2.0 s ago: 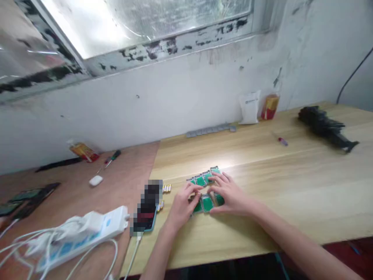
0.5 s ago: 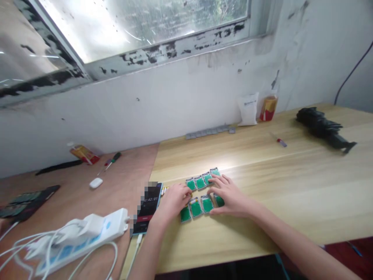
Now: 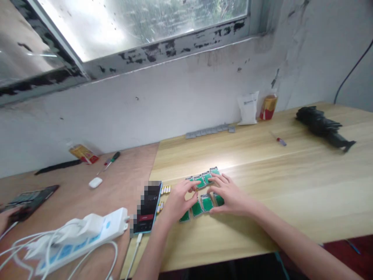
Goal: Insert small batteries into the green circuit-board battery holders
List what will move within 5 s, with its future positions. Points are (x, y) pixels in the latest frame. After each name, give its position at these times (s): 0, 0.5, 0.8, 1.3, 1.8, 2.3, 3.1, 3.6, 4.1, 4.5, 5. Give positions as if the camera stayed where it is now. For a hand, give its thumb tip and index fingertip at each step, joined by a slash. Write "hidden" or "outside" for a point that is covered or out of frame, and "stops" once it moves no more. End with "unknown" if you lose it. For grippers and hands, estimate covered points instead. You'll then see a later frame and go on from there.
green circuit-board battery holder: (219, 200) (219, 200) (219, 200) (219, 200) (220, 202) (216, 206) stops
small white and yellow battery: hidden hidden hidden hidden (161, 207) (171, 202) (185, 194) (209, 198) (213, 199) stops
left hand: (196, 193)/(201, 187) (204, 198)/(205, 199) (205, 198)/(206, 200) (182, 197)/(185, 192) (163, 211)/(161, 207) (171, 203)/(171, 201) (184, 195)/(183, 190) (211, 200)/(211, 200) (211, 202)/(212, 203) (212, 201)/(213, 203) (186, 201)/(186, 193)
right hand: (210, 214)/(208, 196) (210, 214)/(208, 196) (210, 215)/(207, 197) (208, 214)/(206, 192) (226, 212)/(221, 194) (222, 216)/(218, 199) (221, 220)/(214, 200) stops

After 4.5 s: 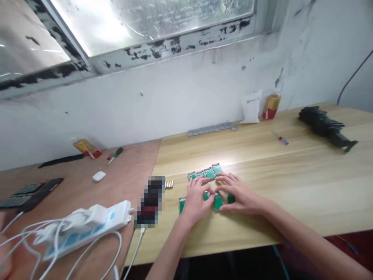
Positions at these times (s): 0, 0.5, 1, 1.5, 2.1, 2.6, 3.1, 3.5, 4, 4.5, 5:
green circuit-board battery holder: (218, 201) (217, 200) (216, 201) (219, 201) (219, 200) (218, 199) (218, 199) (218, 200) (220, 198) (207, 195) (209, 193)
small white and yellow battery: (215, 194) (215, 194) (216, 194) (216, 193) (216, 192) (216, 191) (216, 192) (216, 192) (217, 191) (204, 190) (206, 188)
left hand: (214, 195)/(215, 197) (188, 194)/(189, 187) (169, 205)/(168, 200) (217, 195)/(217, 195) (213, 191)/(212, 193) (212, 192)/(218, 189) (216, 193)/(216, 193) (217, 192)/(217, 195) (202, 193)/(203, 191) (201, 195)/(202, 194) (205, 196)/(206, 195)
right hand: (221, 213)/(215, 195) (221, 213)/(215, 194) (231, 210)/(224, 191) (219, 210)/(216, 192) (219, 210)/(217, 192) (220, 210)/(215, 191) (220, 210)/(216, 192) (220, 210)/(217, 193) (223, 208)/(220, 191) (207, 200)/(209, 193) (208, 198)/(206, 191)

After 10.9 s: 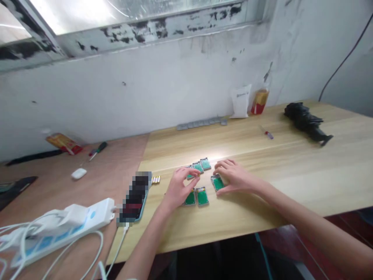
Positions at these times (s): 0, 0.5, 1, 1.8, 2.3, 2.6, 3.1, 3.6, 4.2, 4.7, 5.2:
small white and yellow battery: (199, 175) (210, 176) (210, 178) stops
small white and yellow battery: (159, 179) (159, 179) (159, 179) (159, 179) (158, 181) (164, 179) (195, 163) (202, 162) (203, 162) (205, 163) hidden
small white and yellow battery: (156, 180) (156, 180) (156, 180) (156, 180) (156, 180) (156, 180) (156, 180) (156, 180) (156, 180) (163, 178) (171, 176)
left hand: (199, 178)/(201, 175) (210, 177)/(212, 178) (206, 179)/(208, 177) (206, 183)/(206, 173) (159, 182)/(159, 180) (162, 180)/(163, 180) (195, 165)/(195, 164) (202, 162)/(202, 163) (203, 162)/(205, 164) (188, 163)/(190, 158) (171, 179)/(175, 176)
right hand: (218, 196)/(215, 176) (213, 193)/(212, 177) (213, 192)/(212, 178) (212, 192)/(210, 178) (206, 171)/(204, 161) (207, 174)/(204, 162) (207, 173)/(203, 162) (207, 172)/(203, 161) (207, 172)/(203, 162) (208, 174)/(205, 163) (198, 176)/(196, 166)

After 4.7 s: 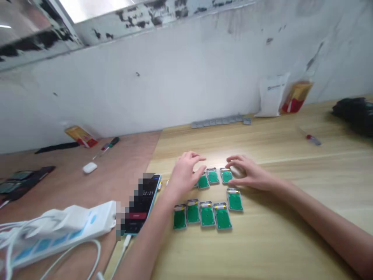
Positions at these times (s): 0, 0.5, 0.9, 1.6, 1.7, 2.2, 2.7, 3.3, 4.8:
green circuit-board battery holder: (213, 176) (213, 180) (213, 182) (213, 183) (213, 183) (214, 185) (214, 184) (214, 185) (216, 180)
small white and yellow battery: (175, 183) (177, 185) (175, 183) (180, 182) (191, 181) (214, 177) stops
left hand: (206, 168)/(208, 163) (183, 186)/(188, 182) (180, 182)/(183, 184) (183, 183)/(185, 183) (193, 182)/(195, 182) (212, 178)/(213, 180) (212, 176)/(212, 177) (215, 178)/(216, 179) (171, 185)/(167, 184)
right hand: (230, 185)/(226, 170) (217, 186)/(214, 173) (218, 190)/(215, 176) (218, 191)/(215, 178) (218, 191)/(215, 177) (218, 192)/(214, 177) (218, 192)/(214, 177) (218, 192)/(214, 177) (216, 184)/(215, 169)

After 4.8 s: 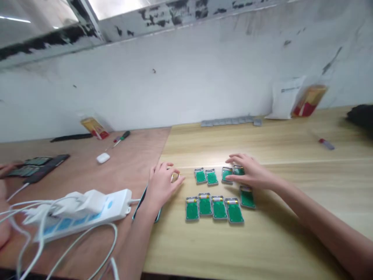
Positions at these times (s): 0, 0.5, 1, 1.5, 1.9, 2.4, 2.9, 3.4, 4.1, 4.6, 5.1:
green circuit-board battery holder: (192, 209) (192, 209) (192, 209) (192, 209) (192, 209) (192, 209) (192, 209) (192, 209) (192, 209) (184, 212) (188, 210)
green circuit-board battery holder: (200, 176) (200, 176) (200, 176) (200, 176) (200, 176) (200, 176) (201, 177) (204, 182) (206, 180) (204, 180) (203, 179)
small white and yellow battery: (174, 177) (188, 176) (208, 174) (213, 174) (211, 175) (213, 174) hidden hidden hidden hidden (216, 172)
small white and yellow battery: (171, 177) (171, 177) (171, 177) (171, 177) (171, 177) (175, 178) (178, 179) (200, 175) (206, 174) (204, 174) (203, 175)
left hand: (182, 177)/(179, 176) (188, 178)/(188, 177) (207, 174)/(208, 174) (211, 176)/(212, 178) (212, 176)/(212, 179) (187, 179)/(188, 170) (176, 181)/(177, 182) (200, 176)/(200, 178) (202, 182)/(207, 173) (180, 208)/(187, 205) (178, 212)/(177, 217)
right hand: (227, 179)/(226, 165) (216, 187)/(214, 172) (219, 189)/(214, 175) (219, 190)/(215, 175) (219, 189)/(213, 174) (221, 187)/(218, 173) (203, 185)/(203, 172) (207, 190)/(206, 176) (208, 189)/(206, 174) (200, 188)/(200, 176) (189, 217)/(189, 212)

